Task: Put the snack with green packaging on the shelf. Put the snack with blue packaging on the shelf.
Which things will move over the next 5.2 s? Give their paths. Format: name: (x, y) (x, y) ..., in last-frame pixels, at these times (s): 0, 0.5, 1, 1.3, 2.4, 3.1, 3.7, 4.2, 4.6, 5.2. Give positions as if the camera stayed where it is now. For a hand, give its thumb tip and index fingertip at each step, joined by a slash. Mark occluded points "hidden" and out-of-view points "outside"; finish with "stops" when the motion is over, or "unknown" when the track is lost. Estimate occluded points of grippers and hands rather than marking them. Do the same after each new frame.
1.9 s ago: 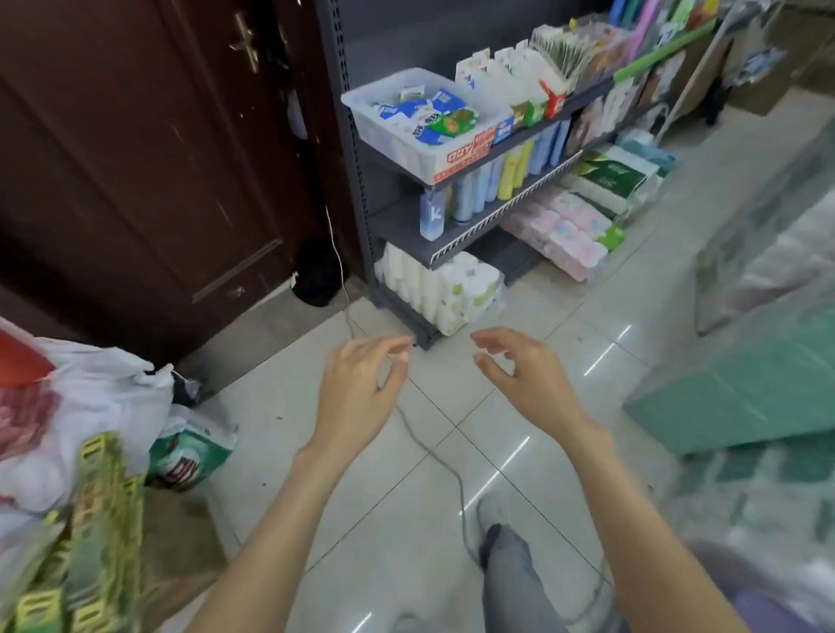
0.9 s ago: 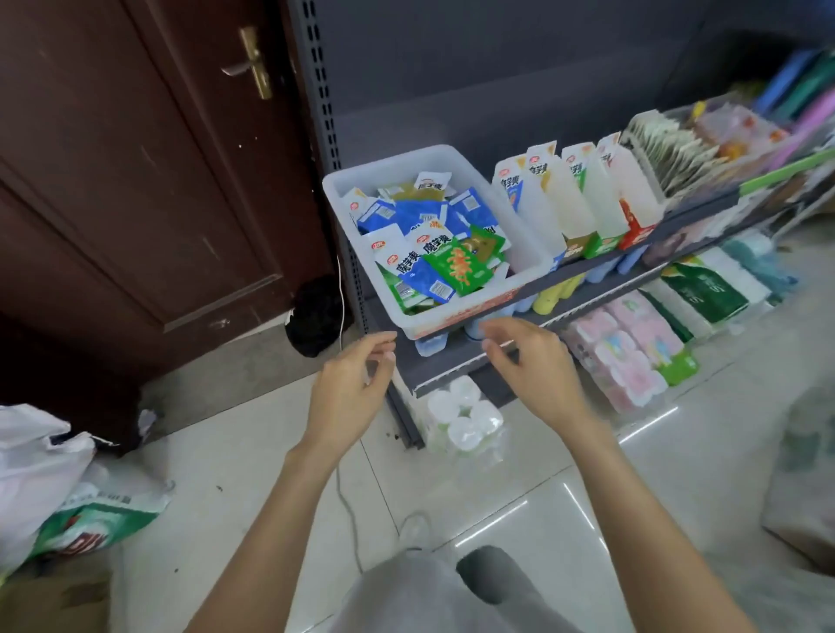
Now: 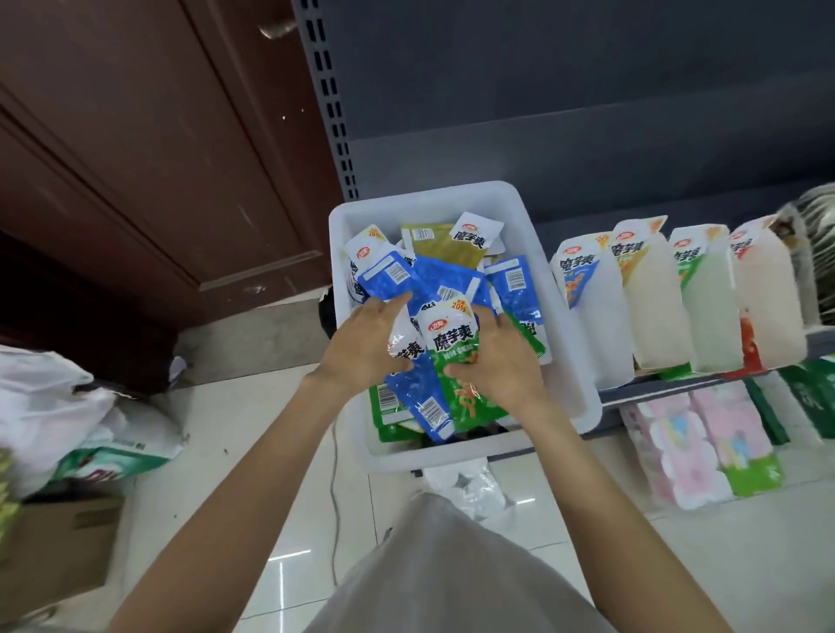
green snack packet: (459, 359) (574, 345) (796, 432) (817, 288) (697, 284) (695, 271) stops
blue snack packet: (395, 285) (395, 285) (395, 285) (395, 285) (395, 285) (395, 285) (453, 283) (665, 246) (603, 283) (618, 281)
left hand: (415, 362)/(407, 284) (559, 374)/(563, 325) (786, 448)/(792, 401) (728, 347)/(711, 306) (727, 307)/(706, 273) (422, 346)/(394, 310) (447, 344)/(412, 286) (643, 261)/(631, 242) (594, 259)/(593, 228) (460, 334)/(436, 318)
right hand: (446, 366)/(471, 310) (599, 335)/(623, 307) outside outside (751, 257)/(737, 238) (423, 301)/(427, 265) (463, 269)/(461, 238) (699, 210)/(708, 212) (615, 260)/(614, 254) (486, 316)/(471, 297)

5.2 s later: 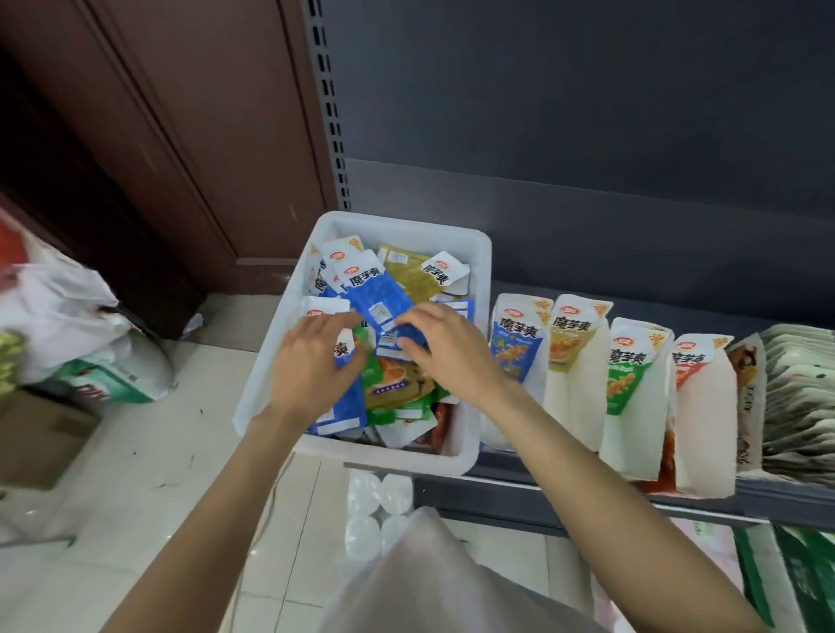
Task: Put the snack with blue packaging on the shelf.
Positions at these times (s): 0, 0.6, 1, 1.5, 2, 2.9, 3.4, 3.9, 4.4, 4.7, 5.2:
blue snack packet: (373, 292) (417, 280) (501, 330) (525, 346) (515, 338) (515, 338) (515, 338) hidden hidden hidden hidden
blue snack packet: (339, 398) (339, 398) (339, 398) (339, 398) (339, 398) (321, 358) (329, 342) (487, 340) (537, 337) (521, 338) (518, 350)
left hand: (365, 338)/(358, 321) (359, 298)/(361, 295) (505, 319)/(503, 292) (516, 327)/(501, 321) (486, 309)/(483, 291) (301, 342)/(313, 313) (314, 313)/(319, 295) (464, 333)/(464, 325) (525, 305)/(513, 299) (508, 307)/(498, 298) (492, 296)/(493, 279)
right hand: (399, 333)/(397, 315) (446, 302)/(431, 290) (524, 322)/(551, 275) (554, 327)/(561, 308) (544, 316)/(543, 299) (297, 384)/(338, 325) (329, 363)/(347, 319) (497, 338)/(507, 349) (564, 319)/(583, 318) (552, 322)/(565, 320) (552, 316)/(562, 298)

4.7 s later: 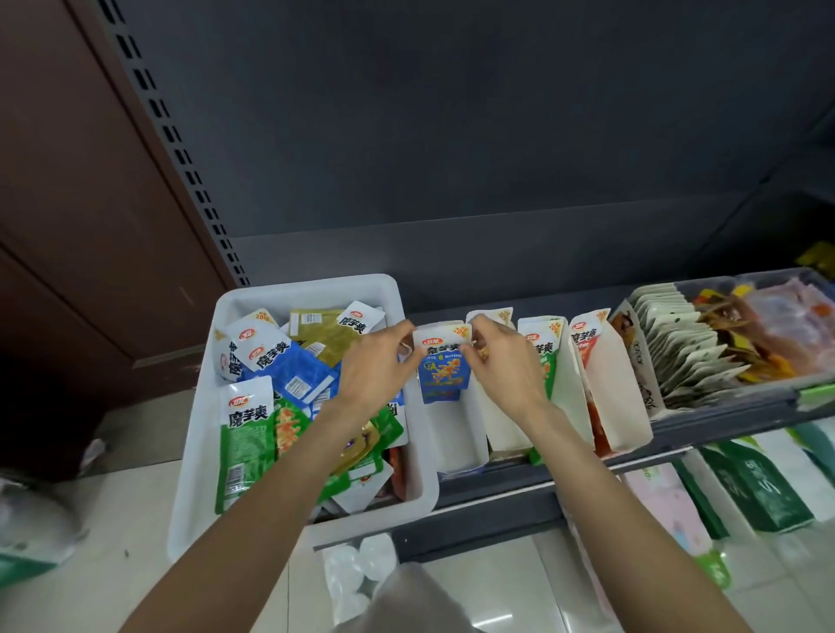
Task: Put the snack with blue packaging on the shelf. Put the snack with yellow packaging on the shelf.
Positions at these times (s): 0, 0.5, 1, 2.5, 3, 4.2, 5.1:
yellow snack packet: (354, 448) (354, 448) (333, 442) (519, 339) (494, 347) (482, 352) hidden
yellow snack packet: hidden hidden hidden hidden hidden (349, 437) (532, 338)
left hand: (423, 339)/(412, 333) (405, 334)/(402, 318) (313, 460)/(304, 415) (507, 318)/(507, 314) (475, 315)/(477, 308) (325, 432)/(307, 396) (515, 350)/(506, 329)
right hand: (465, 340)/(475, 335) (464, 335)/(467, 316) (329, 447)/(335, 403) (532, 318)/(531, 282) (504, 319)/(509, 314) (354, 423)/(360, 409) (546, 306)/(543, 285)

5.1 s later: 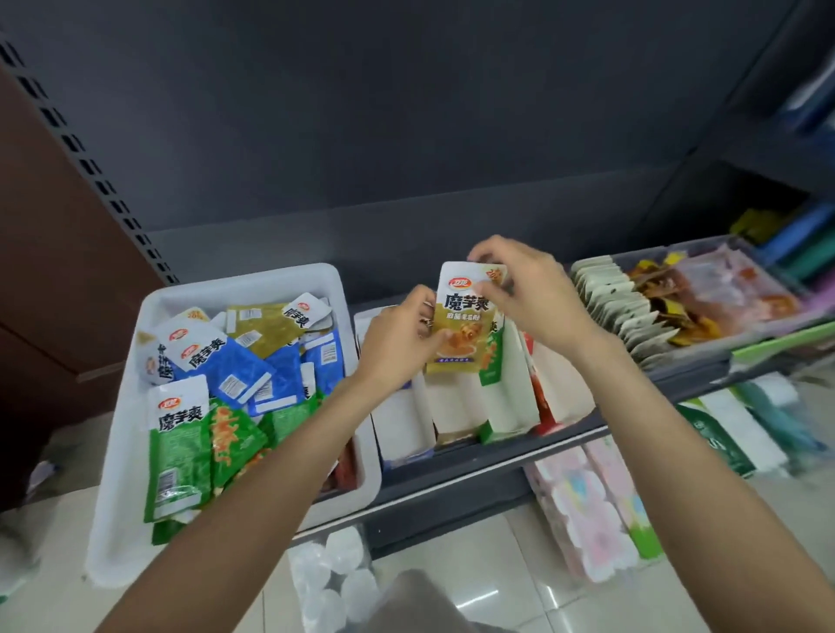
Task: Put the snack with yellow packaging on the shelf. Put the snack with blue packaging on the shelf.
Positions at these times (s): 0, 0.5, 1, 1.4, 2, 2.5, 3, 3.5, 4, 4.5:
yellow snack packet: (463, 317) (435, 333) (420, 335) stops
blue snack packet: (219, 362) (219, 362) (219, 362) (220, 361) (243, 366) (381, 326) (380, 356) (372, 350) stops
blue snack packet: (279, 378) (279, 378) (279, 378) (279, 378) (279, 378) (279, 378) (279, 378) (279, 378) (272, 374) (311, 366)
left hand: (451, 331)/(441, 310) (415, 309)/(415, 302) (259, 364)/(264, 362) (204, 396)/(193, 383) (243, 362)/(222, 334) (378, 325)/(366, 304) (356, 336)/(358, 319) (217, 403)/(214, 390) (227, 399)/(219, 377) (286, 370)/(286, 353)
right hand: (476, 284)/(471, 263) (446, 305)/(442, 301) (321, 347)/(314, 338) (229, 400)/(260, 359) (264, 440)/(262, 381) (401, 304)/(396, 267) (398, 327)/(396, 316) (315, 379)/(307, 371) (288, 388)/(268, 370) (352, 386)/(365, 370)

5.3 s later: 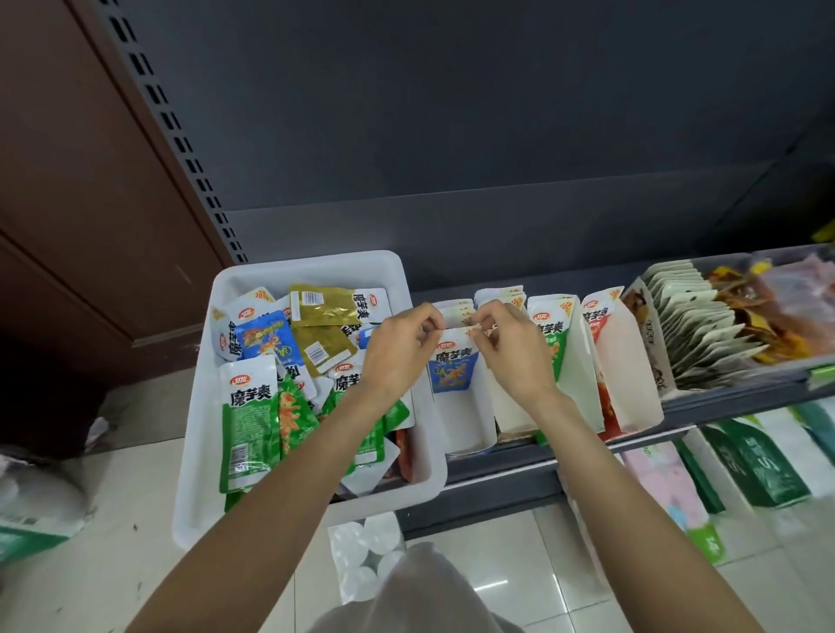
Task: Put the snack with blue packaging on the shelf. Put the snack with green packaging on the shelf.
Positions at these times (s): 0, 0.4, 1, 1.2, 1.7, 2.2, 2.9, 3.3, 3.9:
green snack packet: (369, 441) (369, 441) (351, 409) (338, 383) (447, 377) (586, 337) (555, 345) stops
green snack packet: hidden hidden hidden hidden hidden (372, 388) (372, 388) (372, 388) (356, 381)
left hand: (439, 328)/(439, 327) (396, 334)/(397, 323) (330, 380)/(325, 366) (334, 379)/(334, 372) (434, 352)/(440, 331) (578, 301)/(567, 296) (552, 298)/(551, 291) (359, 393)/(354, 367) (331, 417)/(318, 385)
right hand: (476, 327)/(478, 319) (445, 341)/(438, 328) (359, 398)/(360, 374) (342, 431)/(333, 412) (466, 350)/(526, 268) (605, 311)/(605, 282) (582, 305)/(583, 284) (429, 383)/(416, 374) (352, 386)/(371, 361)

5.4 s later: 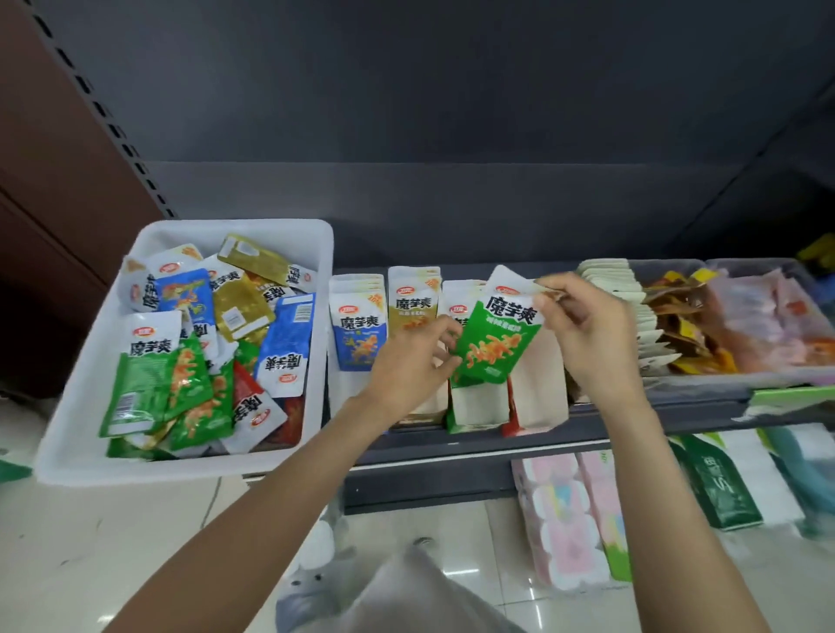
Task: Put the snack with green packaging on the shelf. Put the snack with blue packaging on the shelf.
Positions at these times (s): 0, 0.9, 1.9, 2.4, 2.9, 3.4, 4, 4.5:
green snack packet: (500, 328) (470, 345) (407, 350) stops
blue snack packet: (287, 343) (287, 343) (287, 343) (260, 331) (303, 319) (359, 335) (346, 337) (346, 337)
blue snack packet: hidden hidden hidden hidden hidden (219, 360) (219, 360) (241, 355)
left hand: (463, 356)/(461, 332) (456, 367)/(438, 319) (210, 377)/(207, 338) (230, 373)/(209, 318) (283, 337)/(275, 330) (342, 341)/(337, 322) (263, 292)/(264, 278) (213, 405)/(212, 368)
right hand: (535, 295)/(529, 284) (491, 308)/(495, 300) (289, 389)/(261, 320) (260, 330)/(247, 325) (321, 294)/(331, 277) (372, 296)/(376, 287) (380, 299)/(375, 286) (239, 403)/(244, 367)

